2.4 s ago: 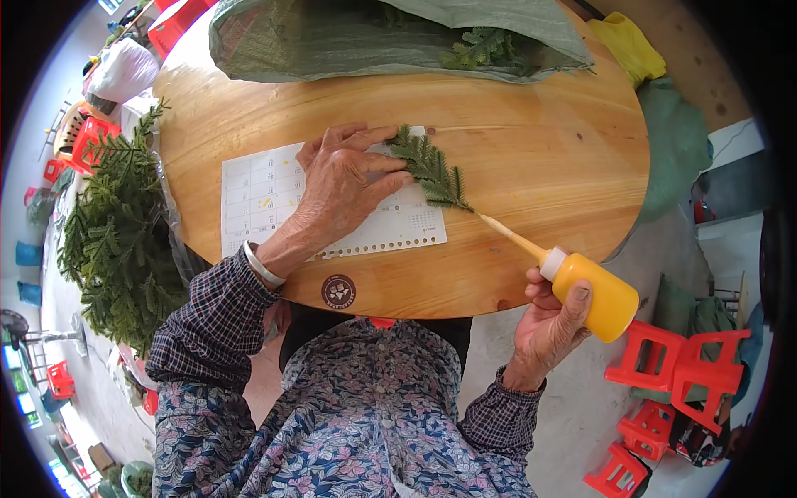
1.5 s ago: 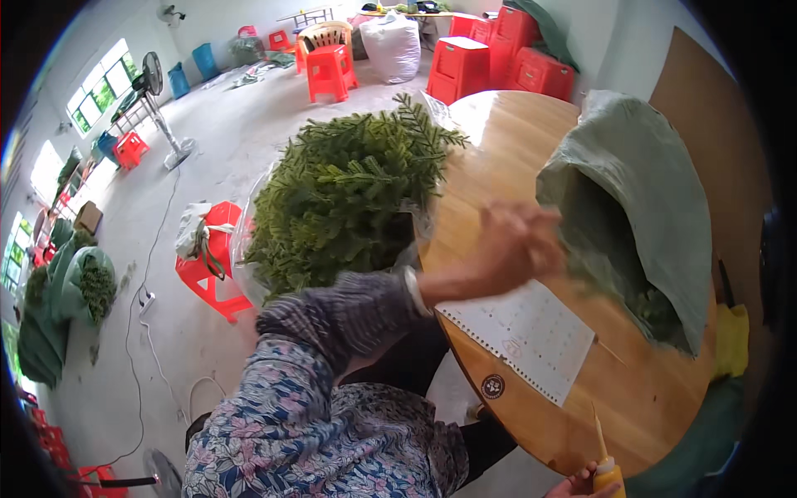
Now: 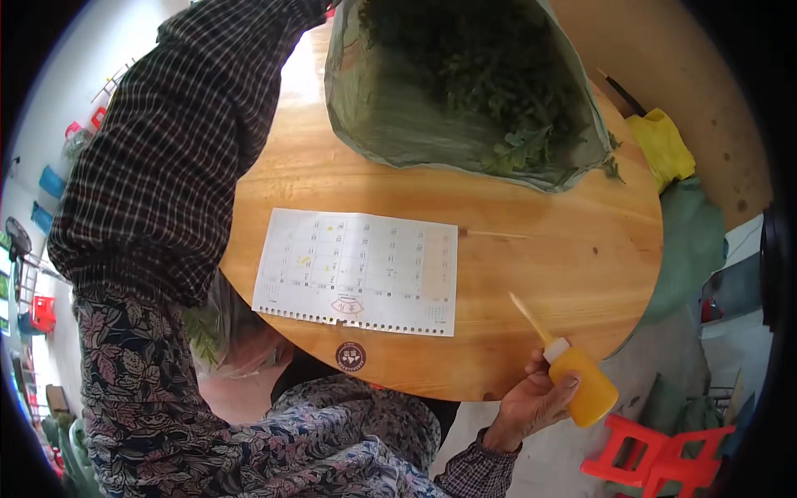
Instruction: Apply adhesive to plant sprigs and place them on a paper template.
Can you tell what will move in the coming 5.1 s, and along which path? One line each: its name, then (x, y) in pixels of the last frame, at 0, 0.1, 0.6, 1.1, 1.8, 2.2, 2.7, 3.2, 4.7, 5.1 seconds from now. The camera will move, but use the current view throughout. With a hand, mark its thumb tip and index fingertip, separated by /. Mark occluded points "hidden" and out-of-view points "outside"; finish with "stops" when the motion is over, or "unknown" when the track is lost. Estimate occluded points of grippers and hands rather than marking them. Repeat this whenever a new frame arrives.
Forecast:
yellow glue squeeze bottle: (579, 381) (577, 381) (572, 392) (563, 411) (565, 386) (579, 378) (588, 379) (589, 372) (558, 314) (563, 332)
green woven sack: (461, 87) (459, 86) (455, 93) (455, 108) stops
bunch of green fir sprigs: hidden hidden hidden hidden (475, 163) (469, 182) stops
green fir sprig: hidden hidden hidden hidden hidden hidden (428, 276) (444, 268) (370, 260) (389, 277)
left hand: outside outside (472, 110)/(479, 95) (420, 76)/(449, 74) (447, 221)/(472, 177) (400, 233)/(420, 183) (400, 305)/(414, 288) (395, 242)/(420, 225) (325, 272)/(333, 257) (398, 354)/(399, 330)
right hand: (575, 376)/(582, 358) (576, 373)/(582, 354) (570, 385)/(579, 365) (561, 410)/(574, 387) (558, 381)/(571, 358) (575, 369)/(579, 347) (588, 365)/(590, 351) (587, 360)/(587, 347) (562, 299)/(548, 287) (567, 319)/(557, 302)

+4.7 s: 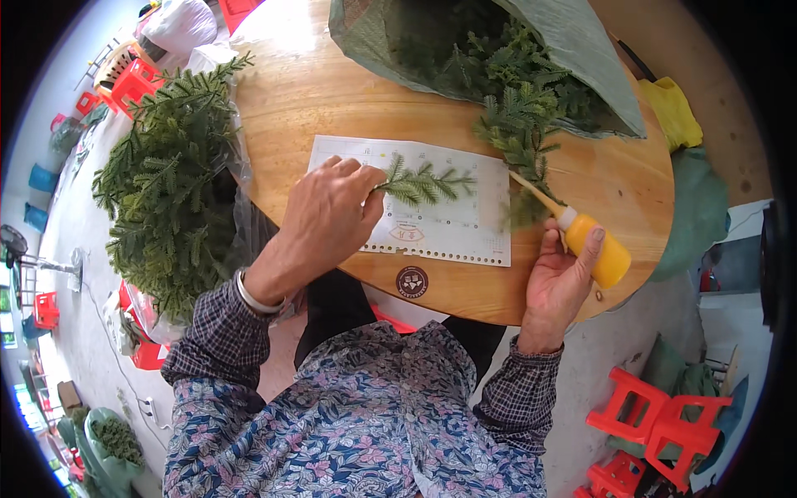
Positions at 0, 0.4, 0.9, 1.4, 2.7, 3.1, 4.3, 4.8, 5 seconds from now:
yellow glue squeeze bottle: (594, 248) (601, 264) (606, 287) (576, 274) (563, 279) (566, 284) (562, 302) stops
green fir sprig: (423, 184) (450, 197) (458, 215) (458, 215) (459, 214) hidden hidden hidden (460, 212)
left hand: (376, 196)/(384, 181) (459, 276)/(460, 251) (450, 247)/(448, 216) (444, 252)/(445, 198) (448, 248)/(444, 199) unknown
right hand: (600, 232)/(584, 223) (606, 250)/(593, 236) (606, 275)/(597, 254) (542, 258)/(582, 237) (523, 258)/(567, 242) (522, 264)/(569, 250) (522, 279)/(568, 261) unknown

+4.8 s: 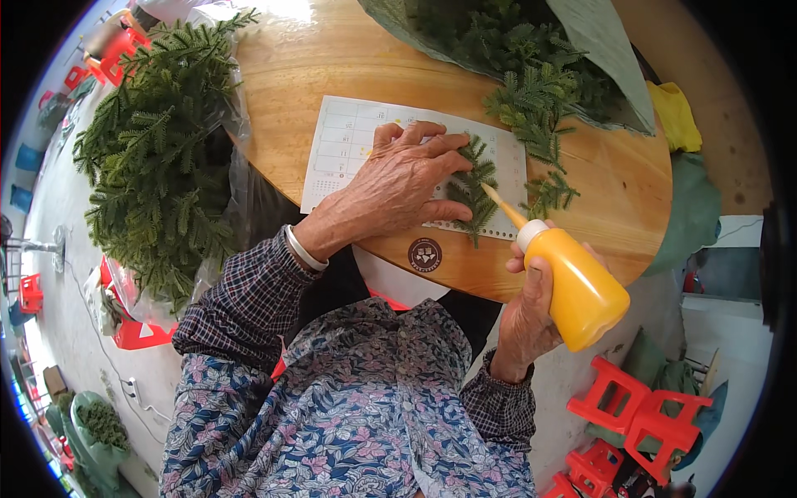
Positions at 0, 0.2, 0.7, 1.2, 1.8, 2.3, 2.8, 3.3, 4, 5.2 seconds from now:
yellow glue squeeze bottle: (573, 289) (573, 290) (575, 305) (573, 319) (570, 331) (569, 346) (566, 358) (566, 364) (592, 313) (607, 359)
green fir sprig: hidden (474, 186) (474, 187) (475, 185) hidden hidden (474, 186) (476, 188) (444, 143) hidden

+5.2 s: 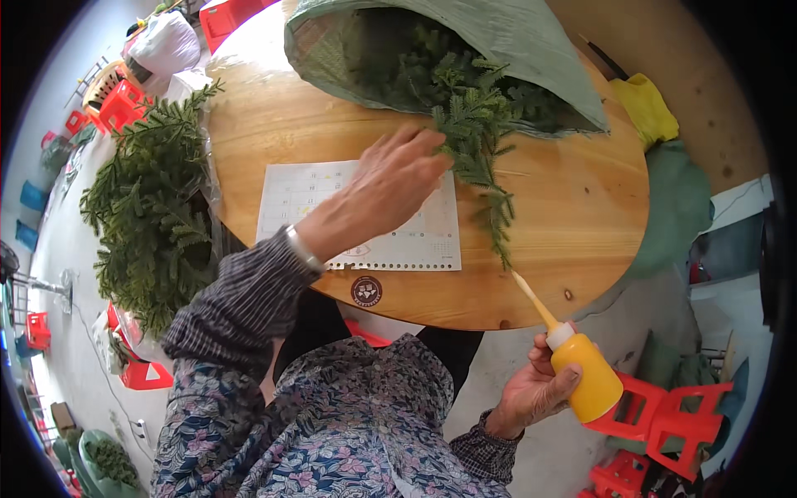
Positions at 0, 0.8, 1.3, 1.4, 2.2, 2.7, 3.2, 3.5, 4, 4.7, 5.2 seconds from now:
yellow glue squeeze bottle: (584, 373) (561, 311) (547, 289) (543, 283) (502, 244) (498, 242) (508, 250) (511, 257) (521, 262) (529, 267) (522, 256)
green fir sprig: hidden (380, 217) (393, 217) (394, 217) (398, 214) (399, 213) (401, 214) (400, 215) (402, 215) (400, 215) hidden
left hand: (430, 174)/(442, 163) (338, 210)/(354, 203) (378, 255)/(371, 212) (381, 261)/(373, 212) (383, 270)/(378, 212) (385, 268)/(380, 213) (387, 270)/(384, 212) (384, 269)/(380, 215) (381, 268)/(370, 218) (382, 267)/(371, 219) unknown
right hand: (580, 366)/(596, 343) (566, 316)/(562, 280) (537, 287)/(548, 245) (528, 279)/(542, 240) (463, 232)/(497, 204) (460, 230)/(491, 203) (470, 239)/(502, 212) (482, 246)/(505, 217) (480, 250)/(517, 221) (485, 255)/(524, 224) (483, 248)/(519, 214)

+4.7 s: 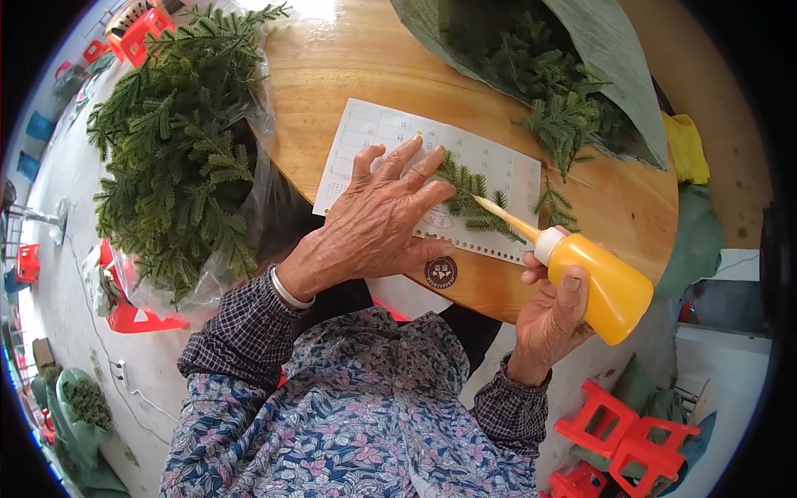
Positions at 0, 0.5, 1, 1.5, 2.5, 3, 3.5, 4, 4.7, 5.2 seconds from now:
yellow glue squeeze bottle: (595, 284) (593, 273) (599, 281) (596, 270) hidden hidden hidden (611, 315) (610, 329) (611, 328)

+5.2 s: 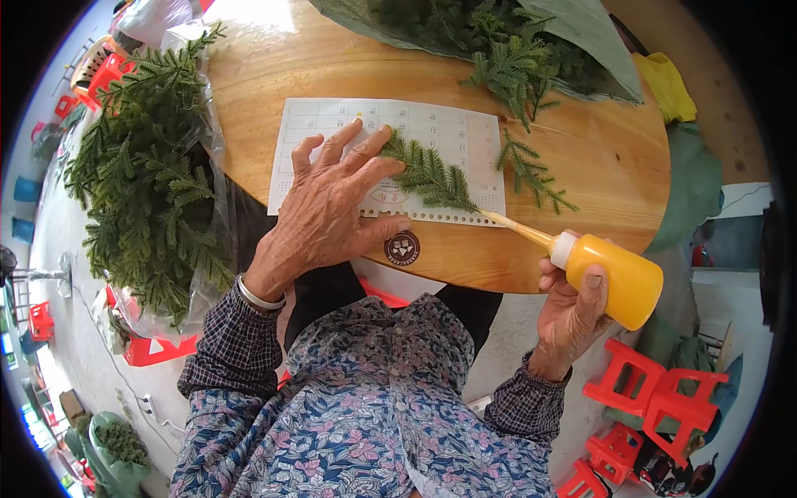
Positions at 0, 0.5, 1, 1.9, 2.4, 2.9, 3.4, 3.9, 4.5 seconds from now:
yellow glue squeeze bottle: (610, 278) (611, 274) (610, 281) (607, 263) (589, 231) (607, 260) (605, 279) (607, 281) (605, 273)
green fir sprig: hidden (428, 176) (428, 177) (427, 164) (134, 109) hidden hidden hidden hidden
green fir sprig: (532, 172) (532, 172) (532, 172) (532, 172) (532, 172) (532, 172) (521, 176) (446, 125) (402, 155)
right hand: (588, 265)/(608, 240) (598, 264)/(606, 240) (602, 273)/(603, 249) (611, 263)/(590, 242) (586, 186)/(563, 179) (611, 259)/(591, 235) (616, 280)/(594, 253) (622, 285)/(597, 253) (618, 276)/(593, 248)

